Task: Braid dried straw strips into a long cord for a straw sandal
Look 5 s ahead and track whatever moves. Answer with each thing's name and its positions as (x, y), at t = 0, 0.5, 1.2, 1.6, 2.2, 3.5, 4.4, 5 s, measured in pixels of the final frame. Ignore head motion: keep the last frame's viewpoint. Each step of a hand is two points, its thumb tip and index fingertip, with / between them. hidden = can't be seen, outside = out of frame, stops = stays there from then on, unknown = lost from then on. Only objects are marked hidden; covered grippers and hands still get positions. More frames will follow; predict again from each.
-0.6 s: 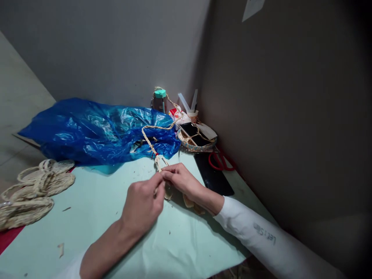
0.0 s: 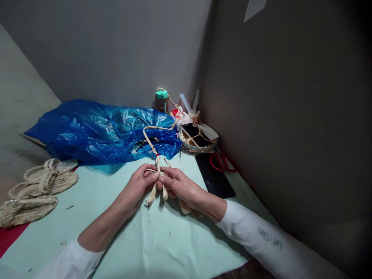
left hand: (162, 172)/(160, 171) (164, 174)/(159, 179) (162, 176)/(163, 180) (164, 177)/(166, 179) (164, 179)/(161, 183) (162, 180)/(165, 182) unknown
right hand: (157, 175)/(159, 183) (160, 179)/(158, 183) (174, 174)/(173, 177) (173, 192)/(179, 198) (171, 197)/(178, 203) (161, 194)/(160, 191) (162, 185)/(161, 191) (161, 184)/(158, 190)

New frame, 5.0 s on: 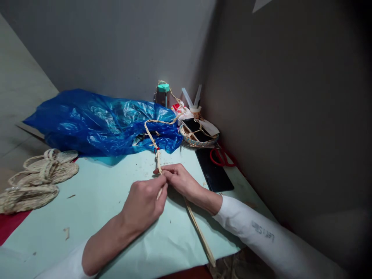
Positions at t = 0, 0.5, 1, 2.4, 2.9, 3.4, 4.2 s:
left hand: (165, 186)/(164, 194) (157, 167)/(157, 172) (164, 174)/(163, 171) (161, 174)/(162, 174) (164, 175)/(164, 171) (161, 178)/(158, 173) (163, 194)/(169, 196)
right hand: (162, 175)/(159, 181) (161, 171)/(159, 180) (163, 175)/(161, 173) (163, 178)/(163, 185) (162, 173)/(163, 180) (163, 176)/(171, 184) (159, 176)/(163, 185)

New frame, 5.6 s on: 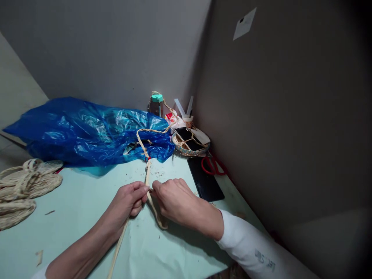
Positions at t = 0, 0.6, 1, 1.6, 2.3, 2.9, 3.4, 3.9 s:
braided straw cord: (148, 174) (147, 175) (145, 177) stops
red-handled scissors: (212, 164) (212, 164) (212, 164) (207, 164) (207, 202) (162, 221) (168, 219) (215, 184)
left hand: (151, 185)/(143, 198) (151, 184)/(143, 197) (151, 185)/(146, 195) (149, 186)/(142, 194) (146, 187)/(138, 192) (146, 191)/(142, 191) (146, 193)/(143, 194) (147, 188)/(138, 195)
right hand: (159, 197)/(158, 196) (158, 198)/(164, 202) (161, 190)/(169, 200) (210, 161)/(213, 159) (209, 213)/(208, 188) (168, 221)/(169, 203) (177, 214)/(175, 208) (219, 186)/(222, 185)

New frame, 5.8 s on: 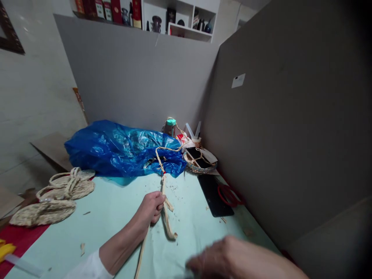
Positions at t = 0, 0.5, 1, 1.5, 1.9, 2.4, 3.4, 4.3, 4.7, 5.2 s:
right hand: outside (177, 156)/(171, 158) (172, 149)/(170, 147) unknown

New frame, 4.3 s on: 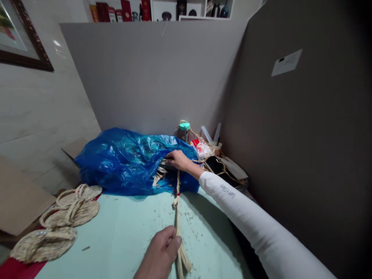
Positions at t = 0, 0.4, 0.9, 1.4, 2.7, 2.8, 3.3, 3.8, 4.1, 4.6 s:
dried straw strip: hidden hidden hidden hidden (185, 180) (185, 179) (185, 233) (185, 238) stops
left hand: (187, 234)/(171, 246) (186, 232)/(172, 247) (185, 233)/(172, 247) (185, 233)/(172, 247) (186, 234)/(181, 243) (186, 233)/(180, 243) (183, 230)/(174, 241) (185, 233)/(178, 241) (187, 236)/(182, 243) (187, 234)/(179, 243)
right hand: (167, 162)/(166, 161) (173, 162)/(169, 160) (172, 161)/(169, 158) (174, 156)/(171, 155) (192, 180)/(196, 186) (190, 180)/(196, 186) (192, 247)/(201, 247) (199, 252)/(205, 268) (192, 240)/(192, 246) (190, 244)/(192, 248)

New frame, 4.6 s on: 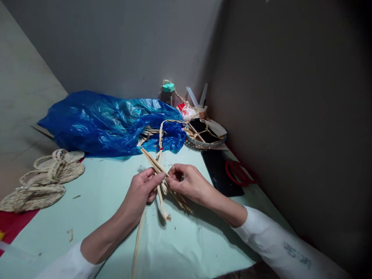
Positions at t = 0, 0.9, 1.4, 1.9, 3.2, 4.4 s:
dried straw strip: (166, 178) (166, 181) (166, 182) (168, 185) (168, 185) (165, 187)
left hand: (166, 173)/(160, 182) (169, 178)/(166, 181) (169, 177)/(168, 179) (171, 181)/(170, 180) (168, 183)/(170, 182) (169, 180)/(164, 186)
right hand: (169, 181)/(171, 184) (167, 178)/(170, 180) (168, 178)/(170, 180) (170, 181)/(171, 184) (169, 185)/(173, 184) (256, 141)/(248, 139)

